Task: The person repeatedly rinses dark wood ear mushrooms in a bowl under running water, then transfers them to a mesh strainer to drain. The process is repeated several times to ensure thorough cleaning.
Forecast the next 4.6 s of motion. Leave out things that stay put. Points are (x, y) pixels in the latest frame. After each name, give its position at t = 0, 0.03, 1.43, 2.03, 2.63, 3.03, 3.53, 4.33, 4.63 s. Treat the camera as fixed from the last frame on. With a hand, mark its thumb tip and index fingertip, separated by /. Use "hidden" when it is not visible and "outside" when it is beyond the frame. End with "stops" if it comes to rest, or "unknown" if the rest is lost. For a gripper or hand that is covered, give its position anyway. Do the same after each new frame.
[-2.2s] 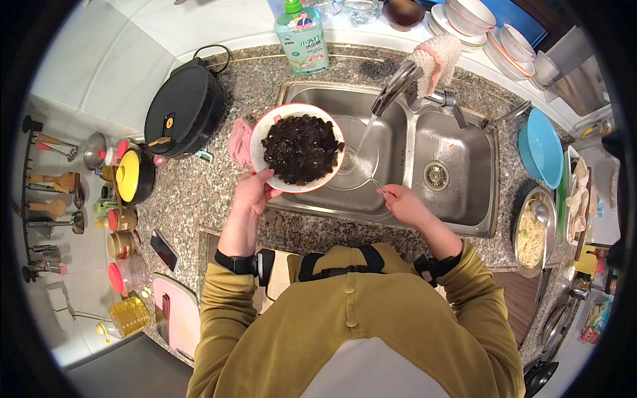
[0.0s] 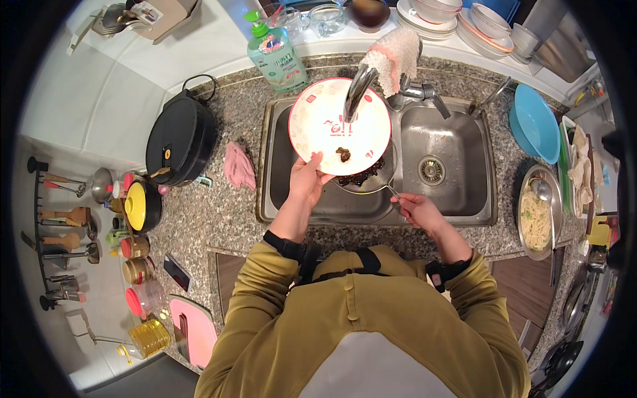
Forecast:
white bowl with red rim: (340, 127) (339, 125) (294, 168) (327, 160) (324, 159) (321, 163) (338, 150) (352, 148) (352, 149)
wire mesh strainer: (362, 162) (362, 162) (358, 155) (325, 152) (317, 161) (438, 161) (430, 155) (415, 148) (415, 148)
dark wood ear mushrooms: (360, 175) (360, 174) (356, 157) (323, 157) (323, 165) (320, 169) (334, 156) (341, 148) (347, 156)
left hand: (320, 153)/(320, 147) (320, 150)/(320, 144) (283, 192)/(281, 183) (311, 185)/(308, 172) (309, 185)/(305, 172) (306, 192)/(301, 177) (318, 180)/(314, 165) (334, 173)/(331, 158) (334, 175)/(329, 158)
right hand: (400, 199)/(392, 201) (400, 199)/(392, 201) (403, 201)/(393, 203) (385, 187)/(379, 174) (406, 202)/(388, 177) (471, 210)/(472, 195) (454, 190)/(457, 182) (355, 167)/(345, 139) (344, 158)/(329, 146)

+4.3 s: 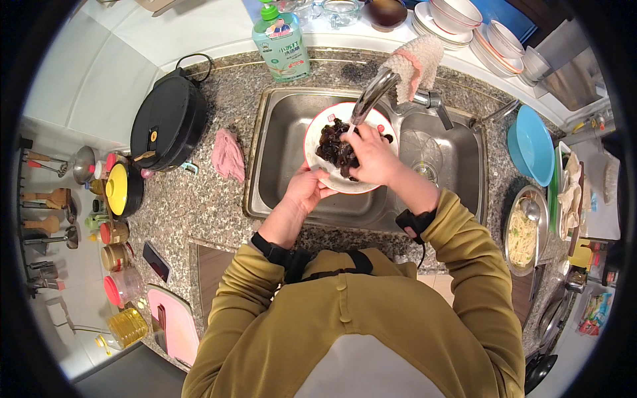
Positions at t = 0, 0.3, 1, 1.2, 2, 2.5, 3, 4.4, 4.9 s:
white bowl with red rim: (349, 148) (350, 149) (344, 149) (341, 149) (344, 151) (340, 154) stops
dark wood ear mushrooms: (338, 147) (343, 156) (335, 150) (332, 150) (338, 158) (327, 158) (327, 156) (328, 158) (324, 154)
left hand: (328, 172)/(326, 156) (328, 174)/(325, 156) (321, 174)/(319, 158) (318, 175)/(315, 158) (319, 177)/(317, 160) (312, 176)/(312, 162) stops
right hand: (351, 168)/(344, 138) (340, 158)/(326, 144) (343, 148)/(338, 132) (345, 174)/(326, 137) (333, 161)/(322, 147) (344, 172)/(322, 147) (336, 184)/(310, 157) (331, 160)/(333, 141) (340, 177)/(321, 152)

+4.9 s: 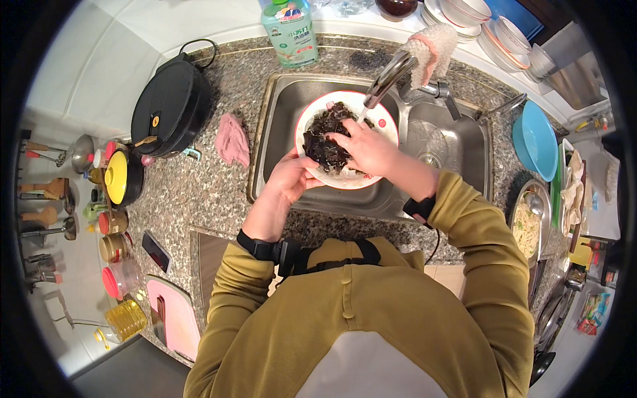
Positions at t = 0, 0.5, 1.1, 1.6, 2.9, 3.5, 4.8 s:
right hand: (348, 164)/(329, 137) (336, 171)/(317, 135) (346, 166)/(327, 129) (335, 152)/(325, 121) (322, 148)/(330, 137) (326, 154)/(321, 140) (321, 163)/(308, 121)

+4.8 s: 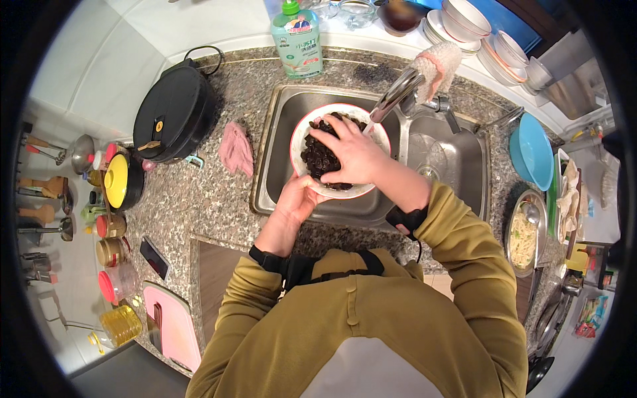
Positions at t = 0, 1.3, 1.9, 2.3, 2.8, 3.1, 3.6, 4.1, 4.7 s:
white bowl with red rim: (340, 151) (338, 149) (339, 150) (338, 151) (333, 149) (333, 149) (335, 151) (335, 151) (323, 147)
dark wood ear mushrooms: (327, 153) (330, 150) (327, 149) (330, 158) (320, 150) (321, 150) (321, 148) (326, 152) (313, 148)
left hand: (317, 183)/(317, 153) (315, 179)/(317, 159) (314, 182)/(313, 155) (314, 179)/(316, 162) (309, 179)/(311, 159) (309, 180)/(313, 160) (312, 184)/(314, 154) (311, 181)/(312, 156) (298, 181)/(305, 156)
right hand: (326, 175)/(314, 133) (345, 156)/(337, 141) (327, 173)/(310, 137) (329, 154)/(328, 145) (338, 171)/(328, 128) (341, 156)/(328, 137) (318, 179)/(312, 139) (330, 166)/(319, 148) (323, 179)/(315, 131)

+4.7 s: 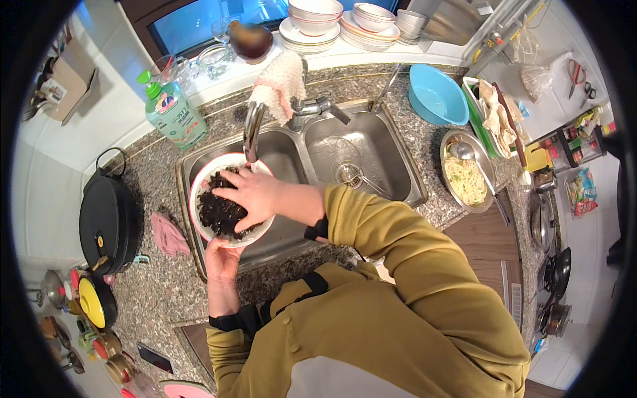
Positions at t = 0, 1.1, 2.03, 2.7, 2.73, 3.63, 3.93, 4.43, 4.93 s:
white bowl with red rim: (233, 200) (243, 201) (235, 206) (235, 212) (235, 213) (224, 230) (230, 221) (230, 214) (234, 207)
dark wood ear mushrooms: (223, 206) (236, 206) (235, 204) (236, 210) (236, 211) (223, 232) (222, 227) (221, 220) (229, 210)
left hand: (226, 241)/(224, 215) (234, 238)/(226, 216) (227, 244)/(228, 225) (230, 253)/(225, 233) (229, 254)/(225, 235) (222, 271)/(219, 248) (224, 263)/(218, 239) (226, 255)/(219, 231) (227, 246)/(218, 223)
right hand: (244, 229)/(218, 191) (236, 210)/(224, 204) (316, 140)/(310, 140) (276, 202)/(269, 172) (271, 203)/(263, 176) (256, 239)/(212, 216) (238, 224)/(214, 220) (233, 220)/(219, 207) (231, 223)/(217, 222)

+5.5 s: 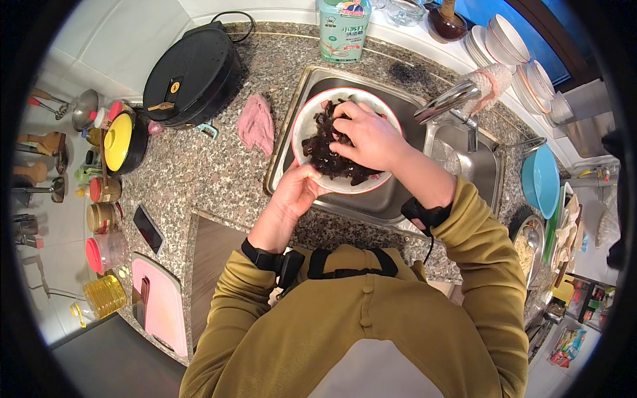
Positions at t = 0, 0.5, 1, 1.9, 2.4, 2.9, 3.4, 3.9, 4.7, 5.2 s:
white bowl with red rim: (347, 141) (349, 143) (346, 142) (344, 140) (345, 140) (342, 139) (340, 140) (326, 141) (318, 136) (318, 137)
wire mesh strainer: (443, 156) (443, 156) (443, 156) (443, 156) (443, 156) (443, 156) (443, 156) (442, 168) (454, 189) (392, 167)
dark wood ear mushrooms: (337, 145) (341, 150) (339, 149) (334, 140) (333, 139) (338, 136) (352, 136) (324, 142) (317, 136) (317, 139)
left hand: (317, 173)/(321, 147) (319, 175)/(323, 146) (316, 175)/(319, 149) (313, 171)/(318, 153) (314, 174)/(317, 147) (311, 172)/(317, 147) (309, 174)/(316, 149) (296, 178)/(305, 155) (288, 174)/(296, 149) (287, 177)/(295, 153)
right hand: (333, 152)/(337, 131) (346, 153)/(327, 133) (345, 148)/(332, 127) (354, 138)/(343, 120) (328, 158)/(341, 127) (314, 154)/(317, 110) (332, 146)/(342, 141) (442, 211)/(455, 198) (482, 209)/(483, 207) (428, 208)/(422, 203)

